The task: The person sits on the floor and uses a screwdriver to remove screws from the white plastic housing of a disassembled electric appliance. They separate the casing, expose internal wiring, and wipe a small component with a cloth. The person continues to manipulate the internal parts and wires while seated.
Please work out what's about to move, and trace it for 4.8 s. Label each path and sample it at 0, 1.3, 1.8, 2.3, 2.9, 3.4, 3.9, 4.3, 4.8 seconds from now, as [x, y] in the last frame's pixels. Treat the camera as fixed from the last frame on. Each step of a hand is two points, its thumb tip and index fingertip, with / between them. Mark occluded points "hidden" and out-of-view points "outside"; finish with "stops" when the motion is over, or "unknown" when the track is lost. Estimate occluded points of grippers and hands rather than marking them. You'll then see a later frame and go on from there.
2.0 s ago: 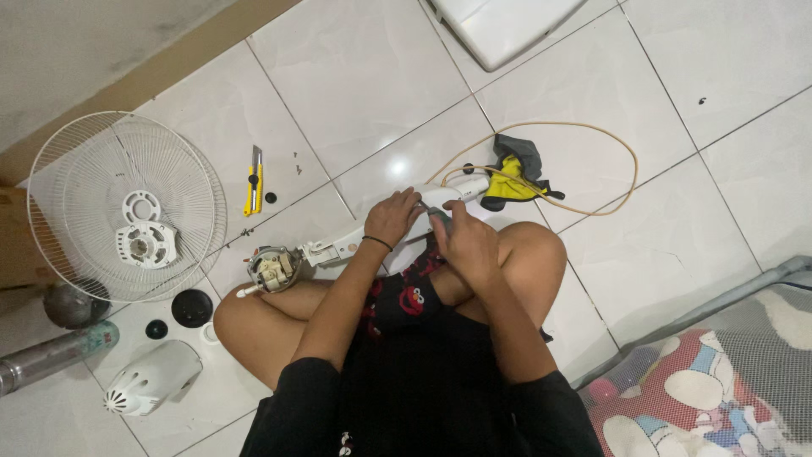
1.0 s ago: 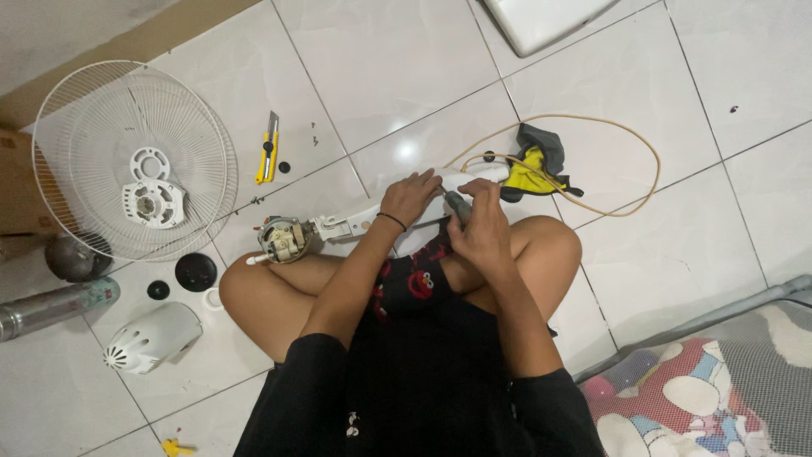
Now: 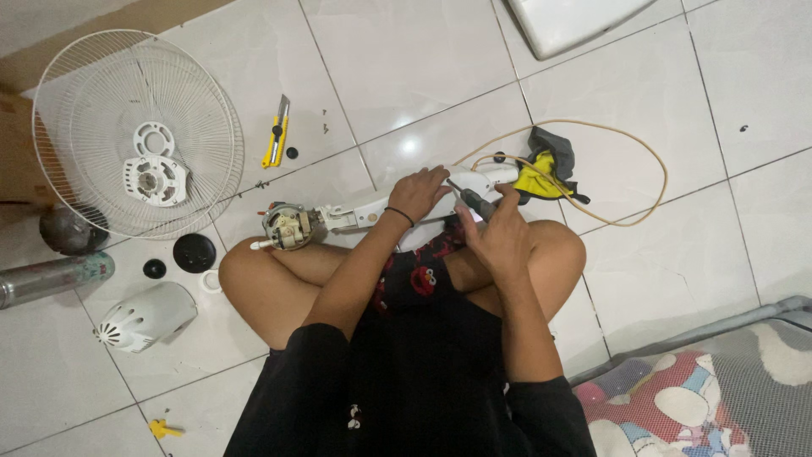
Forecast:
grey-green handled screwdriver: [472, 199] [491, 202] [497, 175] [445, 148] [435, 147] [451, 145] [516, 233] [514, 240] [502, 232]
white fan stand housing with motor: [412, 203] [423, 204] [423, 204] [417, 195] [416, 196] [418, 203] [426, 195] [437, 195] [437, 197]
small metal screw: hidden [439, 179] hidden hidden hidden [336, 132] stops
left hand: [457, 186]/[450, 168] [457, 181]/[458, 167] [434, 153]/[433, 145] [374, 133]/[371, 127] [340, 116]/[331, 109] [428, 226]/[446, 165] [426, 223]/[442, 164] [438, 223]/[454, 166] [438, 222]/[453, 166]
right hand: [462, 211]/[500, 191] [501, 211]/[526, 208] [509, 190]/[524, 184] [444, 167]/[453, 148] [439, 168]/[443, 150] [457, 163]/[465, 143] [516, 242]/[530, 232] [507, 251]/[522, 242] [494, 241]/[508, 231]

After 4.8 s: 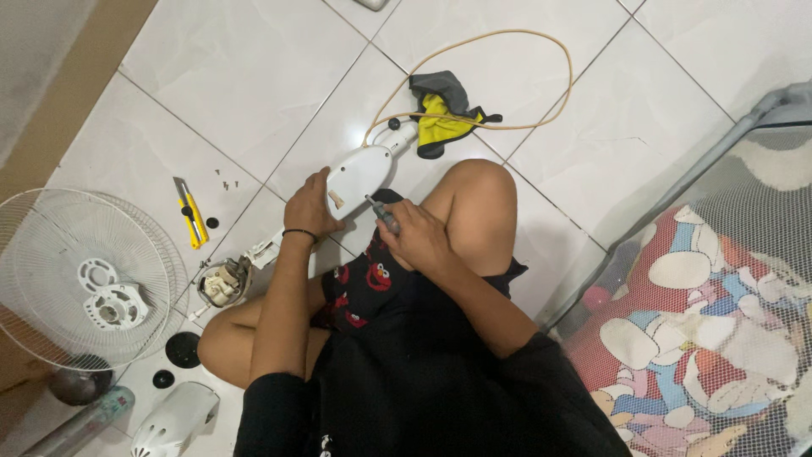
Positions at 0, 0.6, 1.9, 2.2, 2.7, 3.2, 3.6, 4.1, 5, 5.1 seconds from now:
grey-green handled screwdriver: [382, 212] [369, 212] [360, 212] stops
left hand: [343, 225]/[326, 168] [337, 228]/[318, 169] [335, 229]/[313, 171] stops
right hand: [379, 224]/[387, 208] [363, 221]/[391, 225] [353, 217]/[373, 219] [360, 226]/[366, 220] [360, 241]/[353, 228] [356, 214]/[376, 222] [362, 225]/[364, 218] [347, 225]/[353, 216] [356, 224]/[358, 209] [342, 225]/[359, 203]

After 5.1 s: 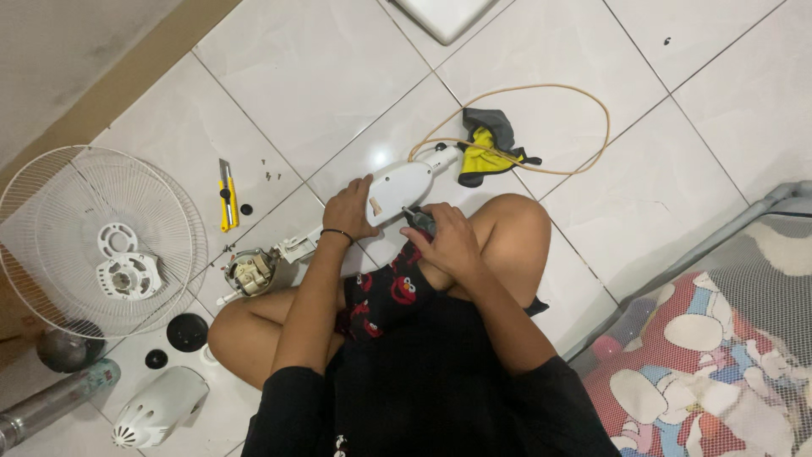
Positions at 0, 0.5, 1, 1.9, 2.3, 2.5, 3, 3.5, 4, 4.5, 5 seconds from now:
right hand: [406, 230]/[424, 213] [416, 235]/[418, 225] [415, 218]/[423, 209] [413, 232]/[423, 208] [403, 235]/[423, 212] [408, 235]/[412, 212] [411, 227]/[418, 199] [411, 224]/[412, 213] [414, 216]/[425, 212] [409, 225]/[423, 203] [413, 227]/[417, 201]

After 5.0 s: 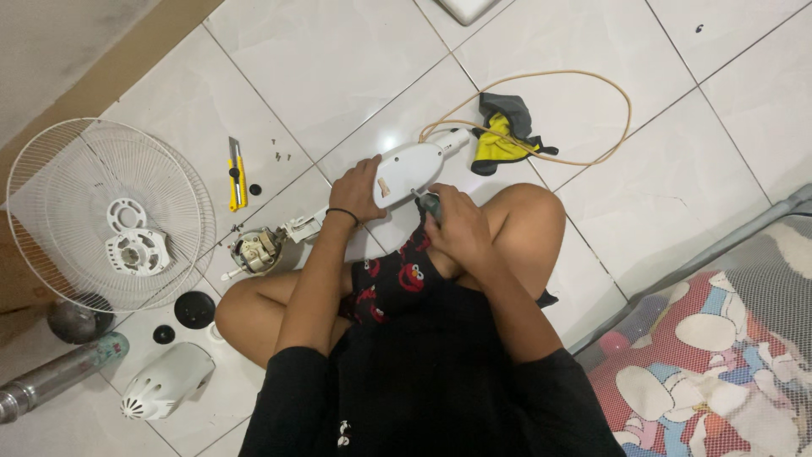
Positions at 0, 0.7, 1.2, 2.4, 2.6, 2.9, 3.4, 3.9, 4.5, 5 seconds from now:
grey-green handled screwdriver: [429, 202] [435, 206] [441, 207] [439, 208] [432, 206] [430, 206] [428, 205] [442, 204] [426, 188] [398, 142]
small metal screw: hidden hidden hidden hidden hidden hidden hidden hidden [381, 177] [368, 164]
left hand: [383, 214]/[379, 154] [383, 213]/[377, 153] [385, 215]/[378, 154] [383, 213]/[377, 153] [383, 213]/[378, 154] [384, 213]/[378, 153] [385, 213]/[379, 153] [384, 212]/[379, 154] [380, 177]/[379, 166] [368, 161]/[367, 154]
right hand: [426, 213]/[432, 187] [440, 222]/[447, 203] [446, 219]/[455, 207] [443, 223]/[449, 212] [432, 223]/[440, 212] [429, 219]/[437, 206] [419, 224]/[430, 206] [447, 218]/[453, 209] [441, 191]/[450, 187] [396, 152]/[416, 131]

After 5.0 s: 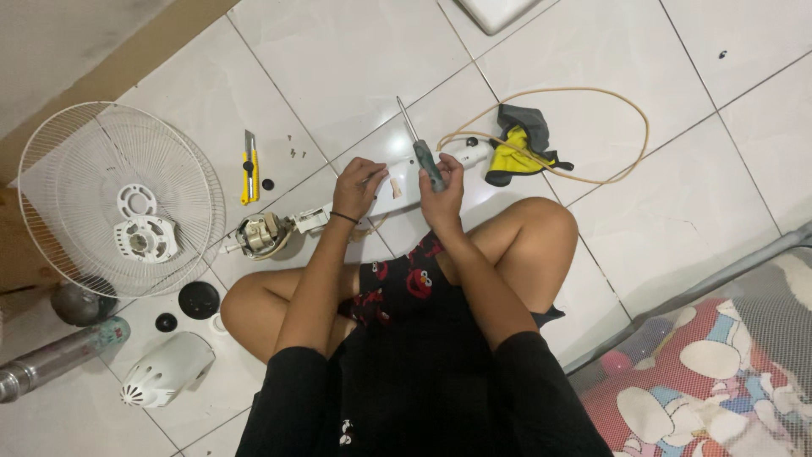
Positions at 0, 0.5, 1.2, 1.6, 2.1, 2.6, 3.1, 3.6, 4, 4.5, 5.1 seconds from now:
grey-green handled screwdriver: [421, 151] [408, 131] [405, 131] [487, 159] [523, 226] [524, 231] [507, 220] [484, 210] [471, 205] stops
white fan stand housing with motor: [391, 190] [380, 191] [376, 192] [382, 196] [400, 224] [397, 219] [389, 220] stops
small metal screw: [383, 168] hidden hidden [303, 161] stops
left hand: [389, 168]/[388, 161] [358, 155]/[357, 154] [307, 143]/[298, 139] [396, 219]/[377, 191] [414, 251]/[385, 195] [406, 241]/[391, 190] [405, 242]/[388, 193] [401, 243]/[385, 194] [399, 242]/[381, 191] stops
right hand: [418, 161]/[440, 141] [404, 143]/[418, 130] [403, 144]/[415, 134] [496, 177]/[508, 165] [533, 242]/[546, 231] [526, 244]/[544, 238] [503, 230]/[517, 222] [475, 219]/[495, 215] [462, 209]/[480, 208] [469, 226]/[458, 208] [461, 216]/[469, 203]

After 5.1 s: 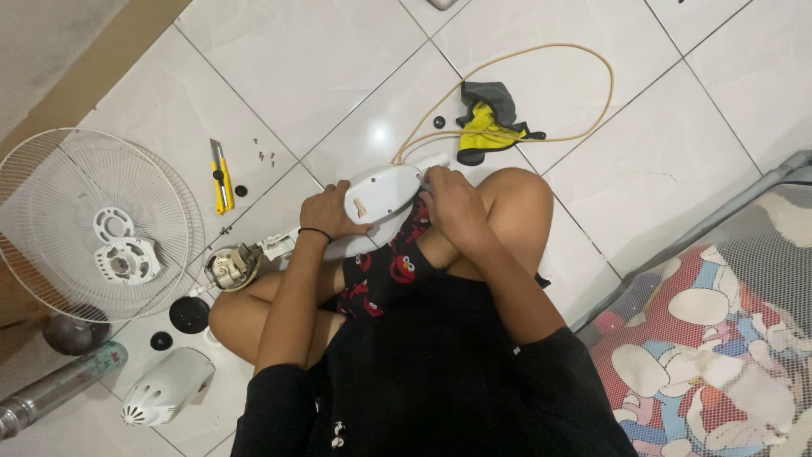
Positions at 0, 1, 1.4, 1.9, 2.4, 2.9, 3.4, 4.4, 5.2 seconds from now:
left hand: [369, 233]/[344, 184] [369, 233]/[343, 185] [369, 233]/[344, 187] [369, 232]/[343, 185] [369, 231]/[342, 185] [372, 233]/[361, 178] [412, 214]/[410, 158] [414, 199]/[414, 156] [415, 200]/[413, 154]
right hand: [424, 195]/[430, 180] [430, 206]/[432, 189] [428, 186]/[442, 182] [424, 194]/[452, 181] [437, 198]/[426, 185] [433, 198]/[438, 181] [429, 192]/[438, 176] [431, 194]/[449, 177] [429, 203]/[449, 173]

